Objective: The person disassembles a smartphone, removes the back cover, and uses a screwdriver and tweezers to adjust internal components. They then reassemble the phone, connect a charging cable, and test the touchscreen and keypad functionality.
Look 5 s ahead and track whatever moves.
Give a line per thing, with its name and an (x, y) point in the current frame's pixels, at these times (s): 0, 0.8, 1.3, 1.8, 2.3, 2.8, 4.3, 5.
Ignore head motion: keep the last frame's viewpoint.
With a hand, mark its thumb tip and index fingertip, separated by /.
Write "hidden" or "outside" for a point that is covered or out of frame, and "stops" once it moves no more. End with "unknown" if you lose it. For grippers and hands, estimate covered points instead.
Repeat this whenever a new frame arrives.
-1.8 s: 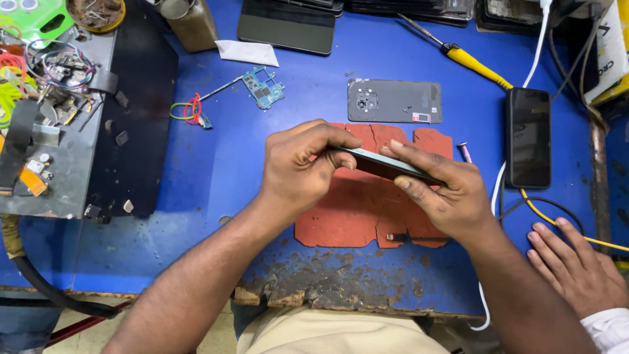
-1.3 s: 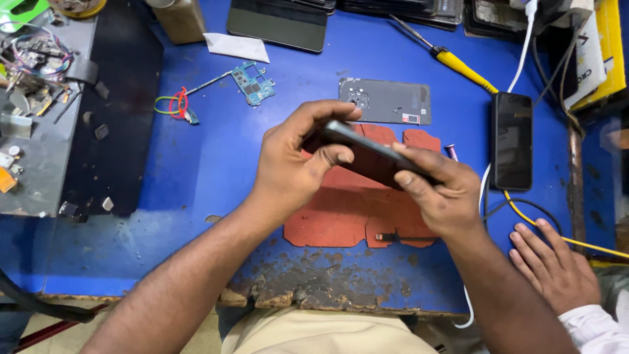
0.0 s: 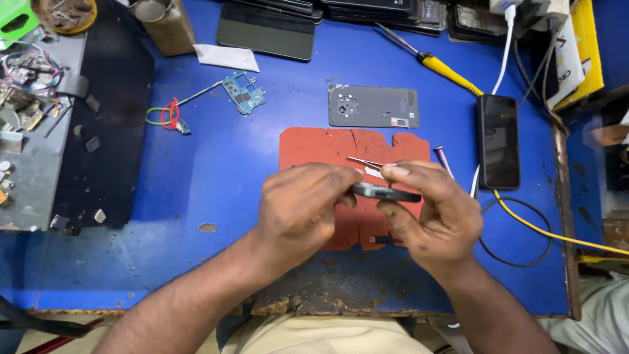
opened smartphone without back cover: (383, 192) (384, 164) (374, 168) (370, 181) (363, 158) (368, 143) (330, 174) (315, 184)
left hand: (336, 190)/(351, 175) (320, 173)/(338, 156) (331, 169)/(335, 153) (337, 191)/(354, 170) (355, 195)/(365, 177) (360, 212)/(350, 120) (315, 139)/(318, 127) (310, 139)/(312, 133)
right hand: (381, 207)/(400, 176) (390, 173)/(402, 151) (389, 176)/(396, 158) (398, 176)/(388, 165) (414, 175)/(422, 127) (390, 181)/(395, 124) (356, 208)/(353, 152) (344, 222)/(341, 169)

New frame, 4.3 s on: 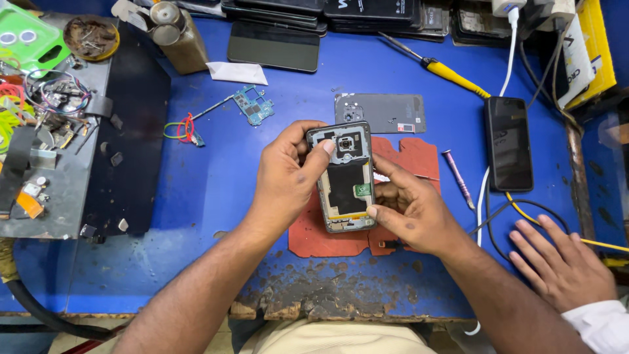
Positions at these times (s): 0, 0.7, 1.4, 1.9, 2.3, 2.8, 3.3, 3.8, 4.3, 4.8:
opened smartphone without back cover: (345, 177) (331, 187) (331, 188) (339, 196) (344, 208) (306, 173) (352, 191) (356, 199) (343, 216) (344, 222)
purple precision screwdriver: (458, 179) (458, 179) (458, 179) (458, 179) (458, 179) (458, 179) (458, 179) (458, 179) (460, 132) (433, 126)
left hand: (330, 143)/(333, 131) (325, 143)/(327, 137) (331, 151)/(329, 133) (337, 170)/(348, 140) (348, 175)/(354, 152) (292, 130)/(283, 120) (325, 195)/(344, 138) (322, 210)/(347, 146) (301, 234)/(308, 184) (326, 248)/(341, 196)
right hand: (372, 211)/(368, 155) (360, 225)/(356, 172) (417, 151)/(413, 144) (377, 195)/(370, 160) (380, 196)/(373, 162) (410, 172)/(409, 160) (432, 160)/(435, 147) (460, 172)/(461, 143) (473, 128)/(489, 122) (431, 127)/(453, 117)

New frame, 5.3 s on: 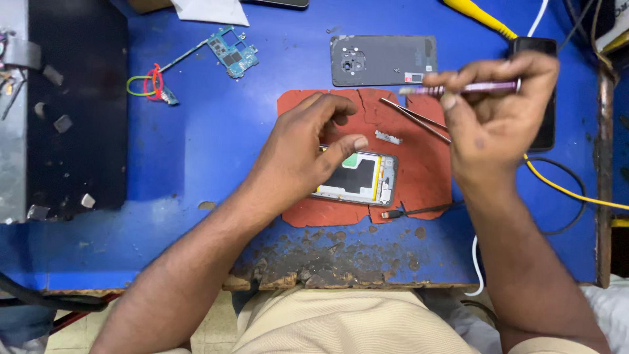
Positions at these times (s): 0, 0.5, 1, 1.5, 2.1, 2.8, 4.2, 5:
opened smartphone without back cover: (343, 175) (343, 175) (343, 175) (332, 169) (331, 164) stops
purple precision screwdriver: (464, 88) (424, 127) (433, 125) (428, 135) (417, 147) (422, 146) (408, 128) (407, 128)
left hand: (364, 145)/(352, 110) (363, 142)/(358, 134) (359, 145)/(353, 137) (352, 197)/(359, 184) (349, 186)/(360, 175) (349, 193)/(360, 175) (347, 189)/(356, 178) (350, 189)/(355, 178)
right hand: (448, 89)/(498, 79) (419, 130)/(467, 116) (426, 133)/(478, 117) (426, 150)/(451, 128) (402, 164)/(412, 146) (399, 166)/(408, 147) (405, 131)/(416, 105) (406, 130)/(416, 104)

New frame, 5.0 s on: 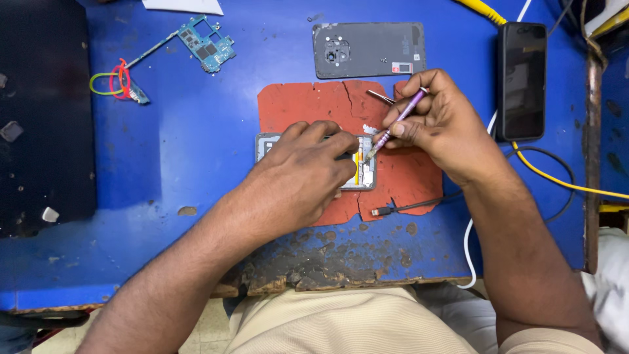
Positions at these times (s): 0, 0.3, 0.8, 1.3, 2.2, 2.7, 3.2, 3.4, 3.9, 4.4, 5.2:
purple precision screwdriver: (396, 123) (397, 124) (398, 123) (398, 156) (415, 128) (406, 138) (397, 150) (389, 152) (394, 151) (396, 159) (415, 143)
left hand: (338, 187)/(343, 174) (337, 186)/(344, 175) (338, 188)/(343, 178) (339, 187)/(346, 174) (343, 182)/(347, 173) (339, 174)/(349, 168) (336, 173)/(350, 161) (340, 154)/(340, 140) (330, 139)/(339, 131) (338, 153)/(335, 144) (352, 162)/(340, 143)
right hand: (395, 121)/(405, 93) (394, 122)/(405, 94) (396, 124)/(406, 96) (381, 166)/(390, 141) (400, 142)/(414, 112) (388, 154)/(404, 126) (381, 160)/(391, 133) (378, 165)/(385, 143) (375, 164)/(390, 141) (375, 167)/(387, 148) (398, 153)/(441, 126)

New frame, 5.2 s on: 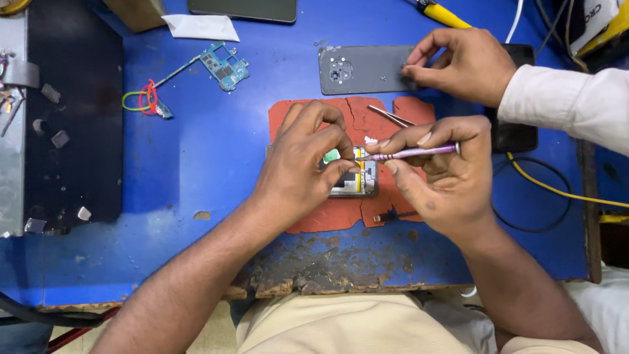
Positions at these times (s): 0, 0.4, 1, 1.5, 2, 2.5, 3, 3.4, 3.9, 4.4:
opened smartphone without back cover: (324, 171) (325, 171) (325, 170) (325, 171) (324, 171) (317, 162) stops
purple precision screwdriver: (409, 153) (409, 156) (408, 160) (409, 161) (399, 163) (405, 175) (401, 174) (403, 166) (421, 154) (418, 156)
left hand: (353, 172)/(342, 155) (352, 170)/(344, 155) (352, 170)/(343, 155) (351, 171)/(342, 156) (361, 201)/(360, 146) (342, 194)/(341, 134) (342, 195)/(340, 133) (344, 194)/(342, 134) (360, 184)/(360, 173) (357, 183)/(359, 172)
right hand: (394, 163)/(430, 138) (393, 165)/(429, 142) (390, 167)/(427, 149) (391, 169)/(427, 150) (381, 173)/(412, 147) (389, 189)/(400, 162) (386, 187)/(393, 167) (382, 177)/(404, 152) (402, 163)/(444, 143) (400, 166)/(442, 143)

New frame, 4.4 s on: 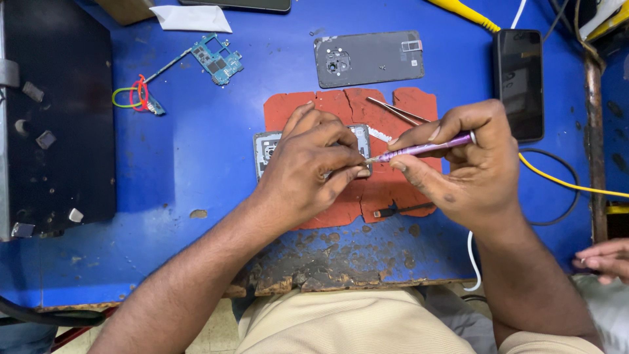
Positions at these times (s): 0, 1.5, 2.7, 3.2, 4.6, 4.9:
opened smartphone without back cover: (313, 154) (313, 152) (319, 154) (319, 151) (342, 174) (344, 173)
purple precision screwdriver: (421, 148) (397, 163) (388, 169) (398, 159) (430, 67) (433, 75)
left hand: (357, 176)/(358, 165) (342, 189)/(344, 122) (341, 190)/(342, 120) (343, 187)/(346, 121) (344, 142)/(341, 117) (341, 138)/(338, 115)
right hand: (401, 158)/(446, 134) (382, 177)/(398, 148) (381, 179)/(389, 157) (381, 168)/(396, 145) (429, 68)/(446, 58) (423, 77)/(448, 67)

